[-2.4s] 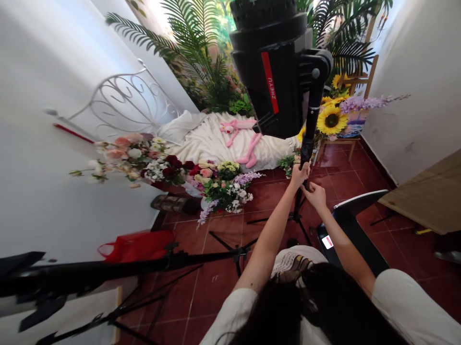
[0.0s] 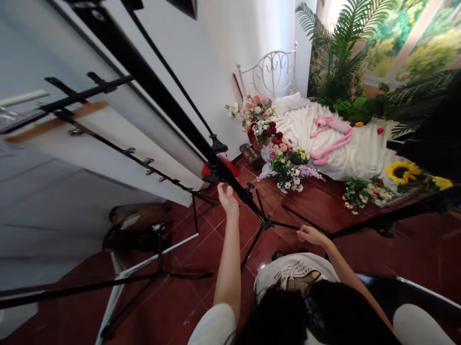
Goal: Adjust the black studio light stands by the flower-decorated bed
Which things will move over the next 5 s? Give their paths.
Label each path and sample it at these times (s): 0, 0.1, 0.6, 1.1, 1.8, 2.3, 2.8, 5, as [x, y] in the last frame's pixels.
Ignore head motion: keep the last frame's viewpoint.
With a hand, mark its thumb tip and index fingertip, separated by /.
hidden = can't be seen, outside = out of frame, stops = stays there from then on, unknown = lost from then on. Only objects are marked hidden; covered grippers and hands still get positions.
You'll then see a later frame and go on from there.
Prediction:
black light stand with dome reflector lamp: [198, 142] [202, 144] [207, 147] [214, 143] [221, 142] [222, 143] [223, 143] [223, 139]
left hand: [227, 185]/[230, 181] [227, 183]/[234, 179] [226, 184]/[243, 190] [229, 182]/[245, 189] [232, 183]/[247, 190] [232, 182]/[246, 191] [233, 181]/[246, 191] [235, 176]/[243, 184]
right hand: [297, 231]/[300, 236] [297, 233]/[301, 237] [292, 231]/[298, 234] [252, 188]/[246, 184] [257, 188]/[250, 184] [254, 185]/[250, 183] [255, 185]/[248, 182] [223, 174]/[224, 152]

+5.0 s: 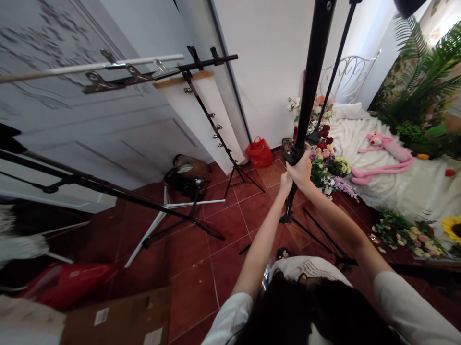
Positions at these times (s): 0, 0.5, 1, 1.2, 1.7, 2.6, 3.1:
left hand: [294, 165]/[295, 174] [289, 173]/[293, 176] unknown
right hand: [286, 159]/[296, 141] [286, 172]/[294, 161] [289, 182]/[293, 173] [295, 186]/[294, 179] [298, 178]/[293, 176] [295, 172]/[299, 173] unknown

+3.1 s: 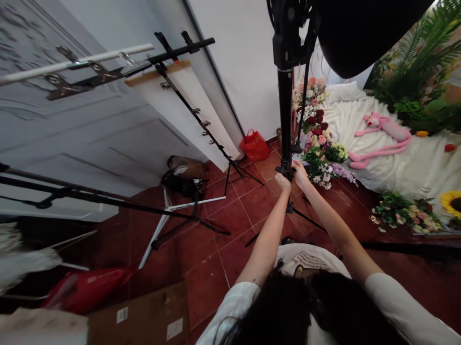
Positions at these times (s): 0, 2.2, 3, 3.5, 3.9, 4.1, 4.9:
black light stand with red-striped ZHEYU strobe: [436, 252] [436, 252] [436, 252] outside outside outside outside
black light stand with dome reflector lamp: [286, 125] [289, 125] [255, 129] stops
left hand: [280, 171]/[285, 174] [281, 169]/[286, 172] [349, 196]/[347, 193] unknown

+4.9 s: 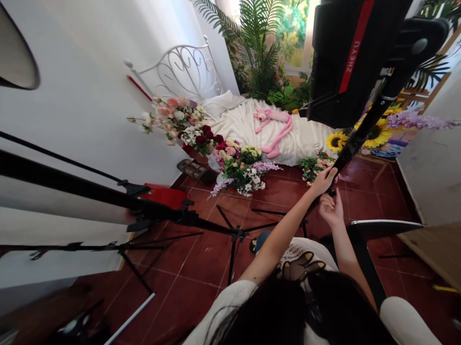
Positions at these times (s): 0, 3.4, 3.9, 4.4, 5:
black light stand with red-striped ZHEYU strobe: [359, 137] [341, 151] stops
right hand: [334, 189]/[335, 202] [331, 189]/[335, 190] [332, 191]/[329, 193] [328, 192]/[332, 194] [327, 192]/[335, 194]

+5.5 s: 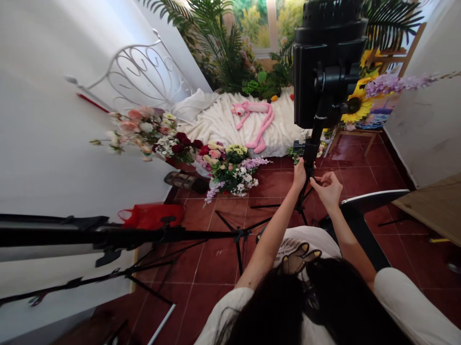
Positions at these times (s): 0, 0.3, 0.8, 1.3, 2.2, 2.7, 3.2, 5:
black light stand with red-striped ZHEYU strobe: [316, 134] [317, 134] [318, 134] [319, 134] [323, 148] stops
black light stand with dome reflector lamp: [83, 236] [83, 236] [83, 236] [83, 236] [83, 236] outside outside [2, 219]
left hand: [302, 156]/[312, 163] [303, 154]/[312, 163] [303, 154]/[312, 164] [299, 177]/[301, 179] [127, 253]/[145, 226] [148, 238]/[166, 229] [155, 232]/[168, 224] [156, 232]/[174, 225]
right hand: [311, 178]/[322, 182] [311, 178]/[322, 185] [312, 178]/[323, 187] [314, 177]/[326, 189] [313, 176]/[321, 188] [245, 186]/[260, 193] [146, 220]/[153, 224] unknown

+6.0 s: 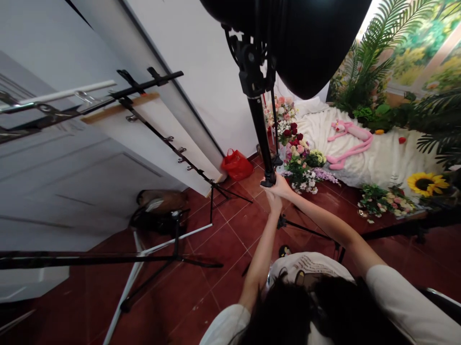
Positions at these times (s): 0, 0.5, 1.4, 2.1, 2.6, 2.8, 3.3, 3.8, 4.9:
black light stand with dome reflector lamp: [264, 140] [262, 127] [262, 132] [259, 131] [257, 132] [259, 134] [261, 132] stops
right hand: [260, 187]/[265, 180] [258, 172]/[260, 163] [280, 183]/[276, 185] [274, 177]/[277, 175] [273, 176]/[274, 177] [272, 176]/[275, 178] [282, 177]/[274, 184] [279, 174]/[280, 183] [341, 198]/[341, 203]

